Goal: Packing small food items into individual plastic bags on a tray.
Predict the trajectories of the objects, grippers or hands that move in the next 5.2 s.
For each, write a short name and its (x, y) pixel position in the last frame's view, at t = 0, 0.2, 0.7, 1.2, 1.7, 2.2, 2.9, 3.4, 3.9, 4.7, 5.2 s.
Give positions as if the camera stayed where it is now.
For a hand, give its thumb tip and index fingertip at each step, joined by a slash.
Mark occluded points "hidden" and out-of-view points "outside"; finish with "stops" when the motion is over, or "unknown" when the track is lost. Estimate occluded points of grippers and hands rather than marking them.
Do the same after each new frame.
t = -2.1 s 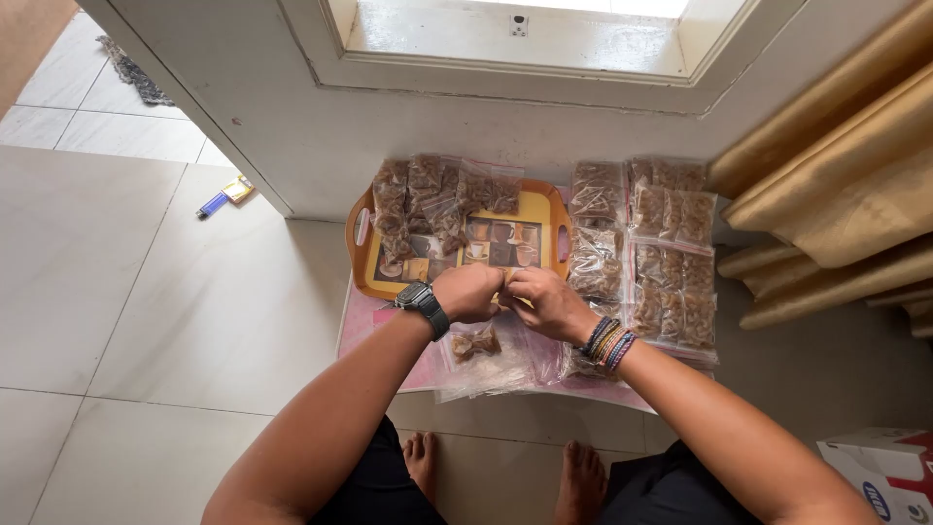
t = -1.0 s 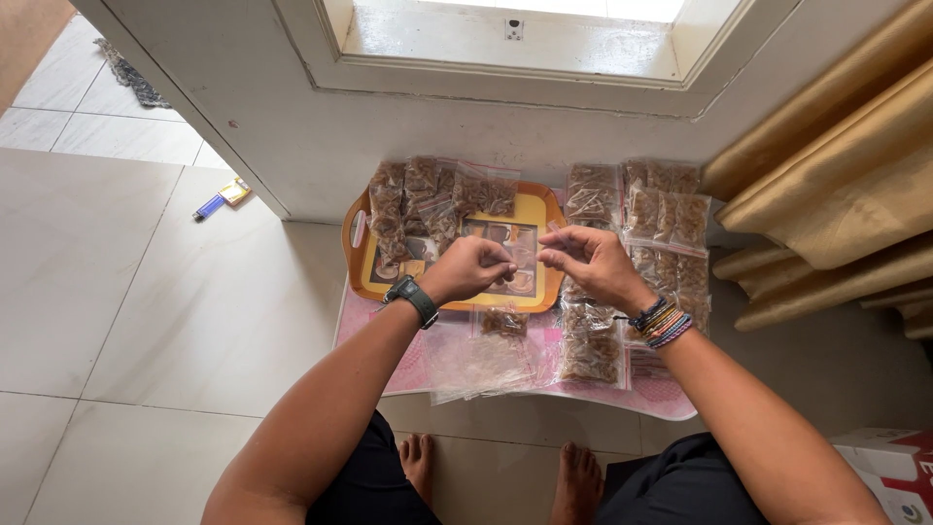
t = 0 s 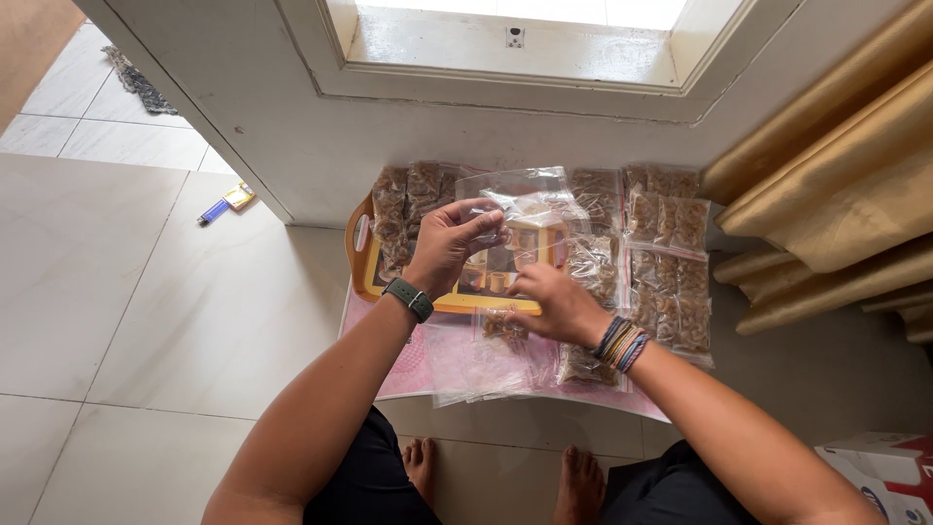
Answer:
large clear zip bag: (518, 207) (515, 208) (510, 202) (526, 218) (518, 214) (510, 186) (444, 145) (457, 152) (467, 166) (484, 183) (511, 214)
small snack packet: hidden hidden hidden hidden hidden hidden hidden (478, 252) (512, 275) (578, 207) (579, 220)
left hand: (498, 214)/(495, 203) (495, 214)/(493, 204) (490, 210)/(489, 203) (499, 223)/(490, 221) (475, 189)/(475, 186) (491, 202)/(490, 192) (425, 173)/(416, 160) (449, 183)/(439, 167) (456, 185)/(451, 179) (470, 195)/(475, 194) (500, 221)/(503, 217)
right hand: (510, 315)/(510, 295) (505, 333)/(500, 312) (502, 325)/(504, 324) (559, 236)/(585, 184) (570, 227)/(565, 234) (589, 176)/(554, 203) (440, 250)/(449, 232) (476, 280)/(489, 259) (507, 297)/(509, 264) (580, 216)/(587, 192) (581, 230)/(594, 208)

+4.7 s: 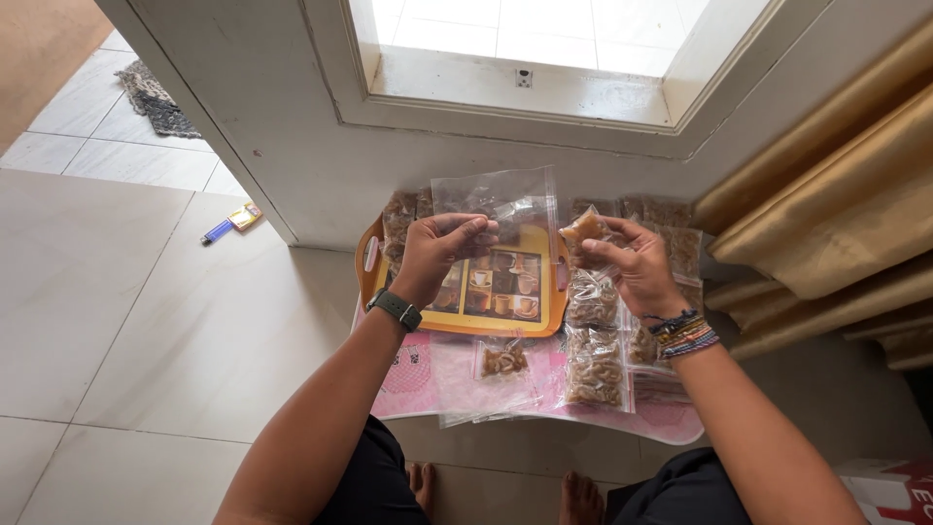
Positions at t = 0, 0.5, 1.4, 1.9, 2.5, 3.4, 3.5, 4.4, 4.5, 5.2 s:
large clear zip bag: (496, 209) (520, 238) (527, 245) (527, 242) (534, 247) (552, 249) (552, 249) (556, 251) (556, 249) (547, 247)
small snack packet: (583, 233) (584, 246) (554, 263) (548, 262) (537, 266) (527, 272) stops
left hand: (483, 220)/(486, 219) (510, 245)/(512, 241) (522, 251)/(526, 247) (521, 251)/(521, 241) (512, 237)/(522, 245) (510, 246)/(529, 239) (509, 247)/(527, 241) (539, 285)/(539, 261) (537, 287)/(537, 261) (531, 277)/(533, 263)
right hand: (585, 242)/(592, 220) (586, 255)/(598, 234) (570, 266)/(571, 244) (571, 267)/(573, 250) (557, 271)/(561, 250) (554, 279)/(557, 259) (554, 273)/(558, 256) (557, 276)/(549, 265) (558, 274)/(550, 265) (557, 264)/(554, 256)

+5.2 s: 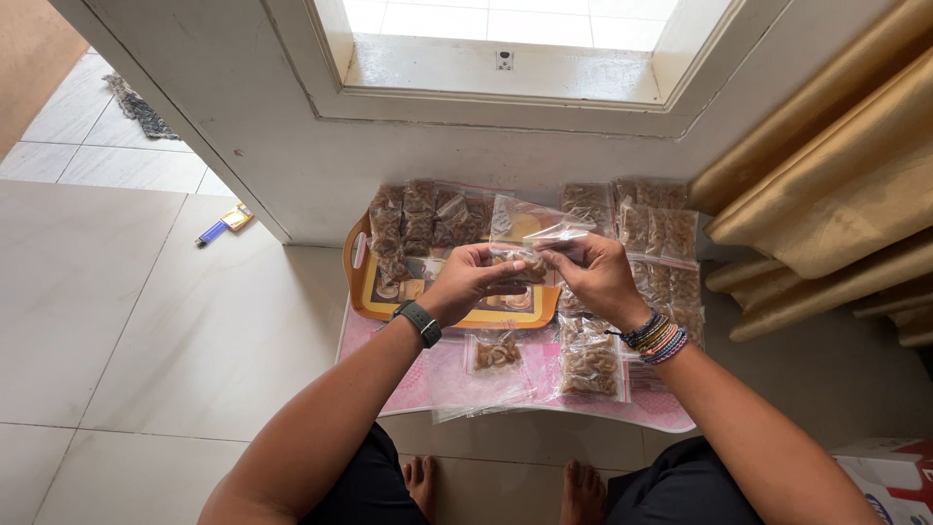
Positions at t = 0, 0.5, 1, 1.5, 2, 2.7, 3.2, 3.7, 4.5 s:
large clear zip bag: (534, 236) (488, 185) (484, 181) (489, 194) (493, 203) (501, 218) (517, 239) (516, 246) (515, 250)
small snack packet: (518, 264) (477, 211) (475, 211) (473, 219) (477, 227) (486, 242) (498, 262) (500, 268) (498, 274)
small snack packet: hidden hidden hidden hidden (524, 255) (585, 214) (554, 230) (538, 243) (530, 247)
left hand: (519, 267)/(521, 253) (473, 213)/(474, 199) (481, 221)/(477, 203) (481, 227)/(479, 207) (487, 235)/(485, 212) (493, 253)/(496, 223) (502, 270)/(508, 234) (499, 236)/(512, 244) (488, 220)/(511, 253)
right hand: (544, 254)/(539, 245) (551, 241)/(548, 231) (505, 257)/(509, 258) (496, 261)/(507, 260) (543, 238)/(542, 229) (597, 218)/(605, 208) (577, 238)/(579, 221) (564, 245)/(548, 225) (559, 261)/(538, 236)

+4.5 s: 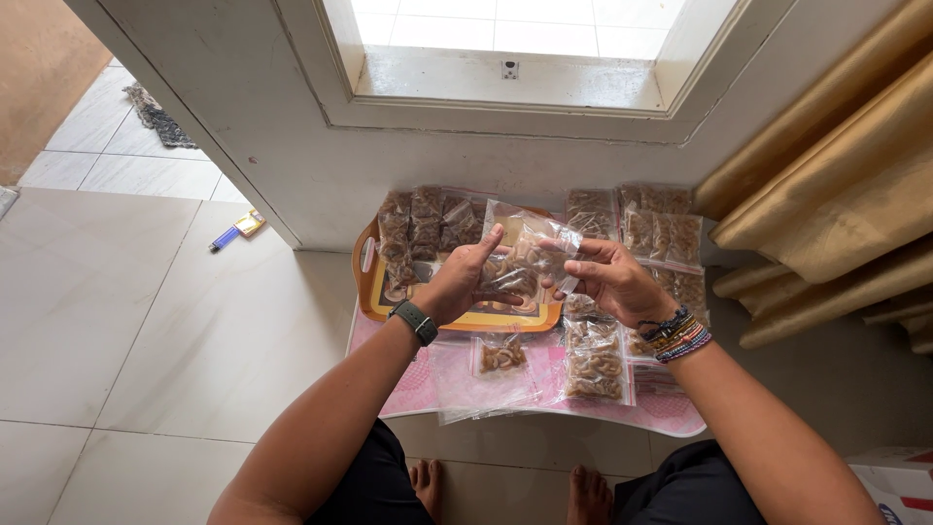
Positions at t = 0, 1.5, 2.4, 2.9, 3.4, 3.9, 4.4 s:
large clear zip bag: (525, 254) (521, 260) (525, 259) (526, 256) (521, 255) (479, 192) (472, 187)
small snack packet: (507, 277) (508, 285) (511, 285) (511, 284) (510, 284) (473, 234) (469, 229)
small snack packet: (539, 251) (520, 253) (515, 248) (513, 250) (508, 250) (458, 207) (453, 204)
left hand: (498, 225)/(520, 257) (493, 211)/(528, 253) (517, 246)/(526, 260) (518, 250)/(524, 261) (523, 260)/(522, 261) (470, 204)/(472, 205) (459, 199)/(462, 198)
right hand: (568, 265)/(548, 240) (561, 293)/(541, 259) (567, 288)/(545, 258) (565, 286)/(548, 254) (565, 286)/(549, 255) (561, 253)/(554, 243) (488, 265)/(487, 260)

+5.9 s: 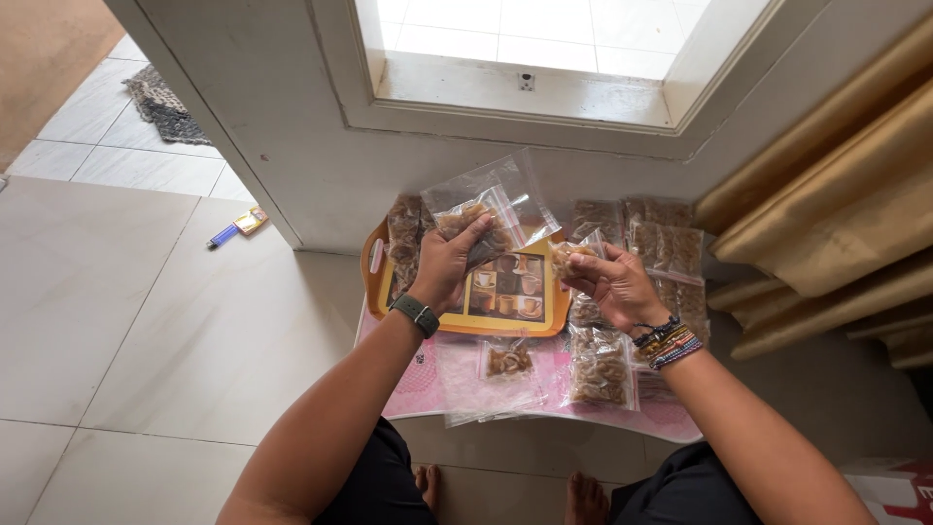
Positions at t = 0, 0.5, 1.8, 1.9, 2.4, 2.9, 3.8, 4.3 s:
large clear zip bag: (490, 209) (505, 228) (513, 243) (513, 242) (522, 250) (527, 258) (535, 269) (536, 271)
small snack packet: (488, 242) (502, 258) (510, 271) (510, 270) (514, 277) (517, 286) (524, 297) (526, 299)
small snack packet: (469, 220) (489, 234) (500, 244) (500, 243) (507, 249) (510, 255) (518, 273) (522, 279)
small snack packet: (576, 257) (572, 257) (590, 262) (592, 260) (586, 255) (571, 262) (558, 259) (541, 258)
left hand: (488, 216)/(484, 212) (505, 235)/(502, 234) (516, 249)/(513, 248) (516, 250)/(513, 250) (526, 257)/(523, 254) (529, 263)/(528, 263) (533, 268)/(534, 268) (539, 277)/(539, 272)
right hand: (574, 257)/(578, 254) (574, 262)/(582, 249) (583, 260)/(585, 243) (585, 255)/(586, 239) (591, 255)/(600, 236) (591, 255)/(588, 246) (589, 253)/(573, 243) (588, 267)/(564, 252)

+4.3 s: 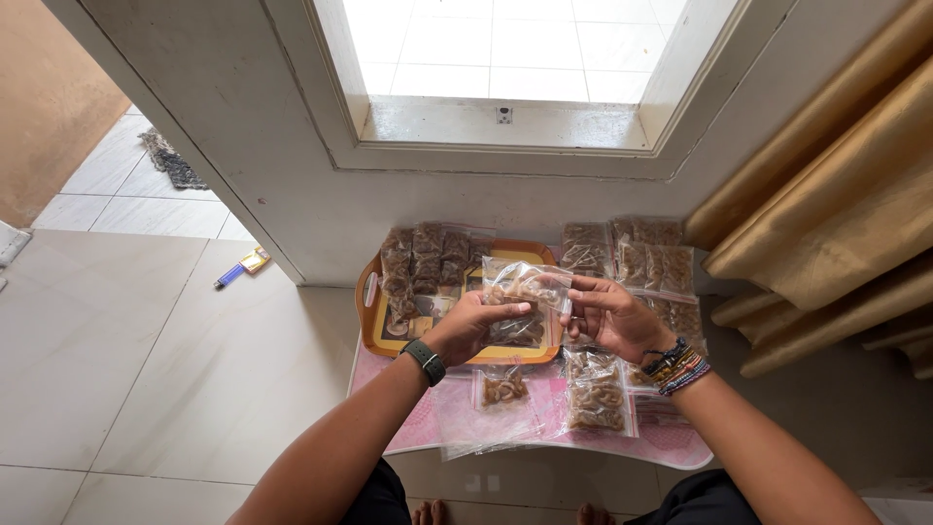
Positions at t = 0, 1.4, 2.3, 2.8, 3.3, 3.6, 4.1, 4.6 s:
left hand: (526, 307)/(527, 301) (520, 295)/(524, 302) (520, 283)/(528, 298) (514, 277)/(523, 291) (518, 283)/(526, 291) (520, 286)/(522, 291) stops
right hand: (574, 295)/(550, 281) (575, 315)/(549, 286) (576, 313)/(555, 285) (561, 306)/(557, 280) (554, 311)/(547, 286) stops

